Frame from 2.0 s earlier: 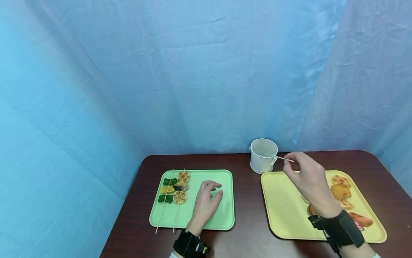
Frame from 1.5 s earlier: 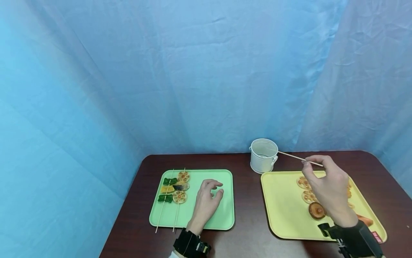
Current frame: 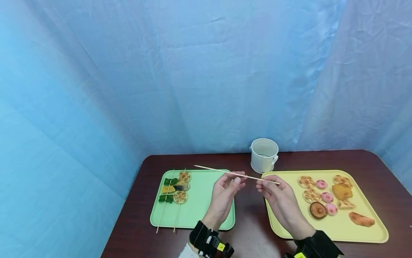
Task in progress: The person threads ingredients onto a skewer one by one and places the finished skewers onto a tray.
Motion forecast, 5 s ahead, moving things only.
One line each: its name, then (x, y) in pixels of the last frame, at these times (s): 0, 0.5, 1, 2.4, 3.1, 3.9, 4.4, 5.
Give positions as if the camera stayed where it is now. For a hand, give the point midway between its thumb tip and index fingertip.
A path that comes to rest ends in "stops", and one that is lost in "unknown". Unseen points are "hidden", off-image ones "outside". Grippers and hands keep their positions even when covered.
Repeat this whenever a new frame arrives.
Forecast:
wooden skewer: (237, 175) (225, 173) (216, 176) (218, 186) (216, 186) (221, 189) (231, 196) (239, 204)
brown mushroom cap: (318, 210) (318, 210) (318, 210) (317, 209) (316, 209) (303, 193) (290, 186) (279, 186)
left hand: (241, 176) (232, 173) (223, 178) (219, 185) (216, 186) (221, 190) (229, 198) (236, 206)
right hand: (264, 180) (264, 180) (284, 180) (310, 206) (310, 207) (296, 191) (287, 180) (279, 179)

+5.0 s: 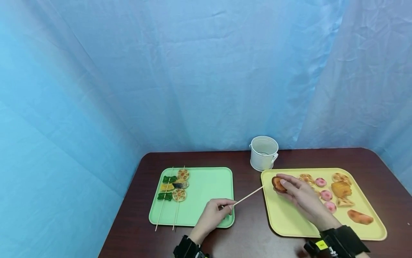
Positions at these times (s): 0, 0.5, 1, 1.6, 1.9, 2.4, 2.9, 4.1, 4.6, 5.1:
wooden skewer: (239, 202) (242, 205) (242, 206) (244, 206) (244, 205) (254, 200) (256, 198) (253, 197) (250, 196) (248, 197)
brown mushroom cap: (280, 184) (277, 185) (275, 186) (272, 186) (273, 184) (264, 189) (261, 192) (254, 197) (251, 196) (249, 196)
left hand: (236, 204) (239, 206) (238, 208) (240, 209) (241, 209) (251, 206) (254, 204) (250, 204) (246, 203) (245, 203)
right hand: (279, 177) (277, 179) (276, 181) (273, 181) (274, 179) (265, 182) (261, 185) (302, 178) (309, 183) (310, 191)

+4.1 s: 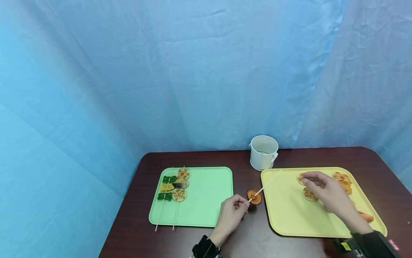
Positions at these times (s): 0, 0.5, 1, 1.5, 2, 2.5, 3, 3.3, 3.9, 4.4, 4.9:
lotus root slice: (311, 193) (311, 193) (311, 193) (310, 193) (310, 193) (309, 192) (300, 182) (294, 180) (292, 176) (290, 174) (289, 174)
right hand: (302, 177) (309, 182) (310, 190) (309, 193) (307, 192) (305, 192) (298, 177) (295, 174) (293, 172) (293, 170) (291, 169)

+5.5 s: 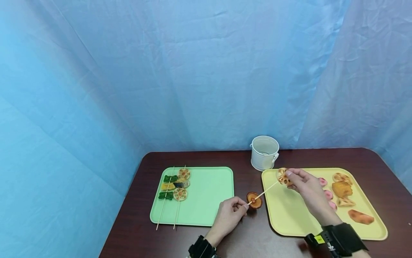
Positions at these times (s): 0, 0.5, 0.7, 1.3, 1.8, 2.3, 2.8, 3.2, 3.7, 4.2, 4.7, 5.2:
wooden skewer: (254, 201) (254, 198) (254, 198) (255, 198) (255, 198) (255, 198) (250, 197) (249, 196) stops
brown mushroom cap: (254, 200) (255, 198) (255, 198) (256, 198) (256, 198) (256, 198) (251, 197) (249, 196) stops
lotus root slice: (285, 177) (280, 180) (278, 182) (272, 187) (268, 189) (267, 189) (262, 187) (260, 187) stops
right hand: (287, 172) (282, 175) (279, 178) (274, 183) (271, 185) (270, 185) (290, 177) (302, 170) (304, 171) (302, 174) (302, 176) (301, 179)

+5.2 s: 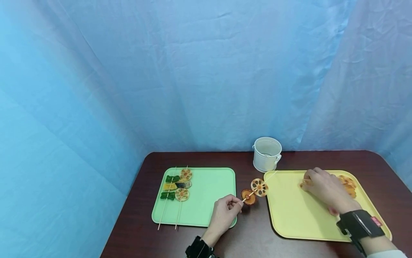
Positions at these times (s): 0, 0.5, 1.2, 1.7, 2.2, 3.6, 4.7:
lotus root slice: (307, 183) (306, 185) (295, 178) (288, 174) (286, 170) (283, 175) (278, 180)
right hand: (304, 181) (303, 183) (294, 175) (288, 169) (289, 166) (286, 169) (281, 175)

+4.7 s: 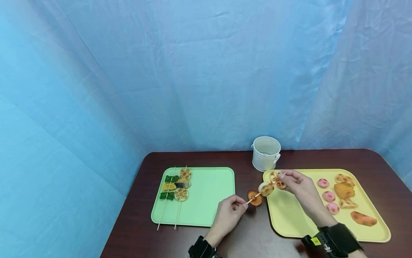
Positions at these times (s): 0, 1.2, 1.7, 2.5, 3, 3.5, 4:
wooden skewer: (254, 199) (251, 200) (250, 201) (221, 195) (202, 194) (195, 196) (193, 195)
brown mushroom cap: (254, 199) (252, 200) (250, 201) (221, 195) (202, 194) (196, 196) (194, 195)
lotus root slice: (266, 189) (263, 191) (261, 191) (229, 184) (205, 181) (198, 184) (196, 183)
lotus root slice: (278, 180) (275, 182) (271, 182) (236, 172) (207, 168) (199, 174) (197, 173)
left hand: (248, 204) (245, 205) (244, 207) (218, 204) (202, 205) (196, 206) (194, 205)

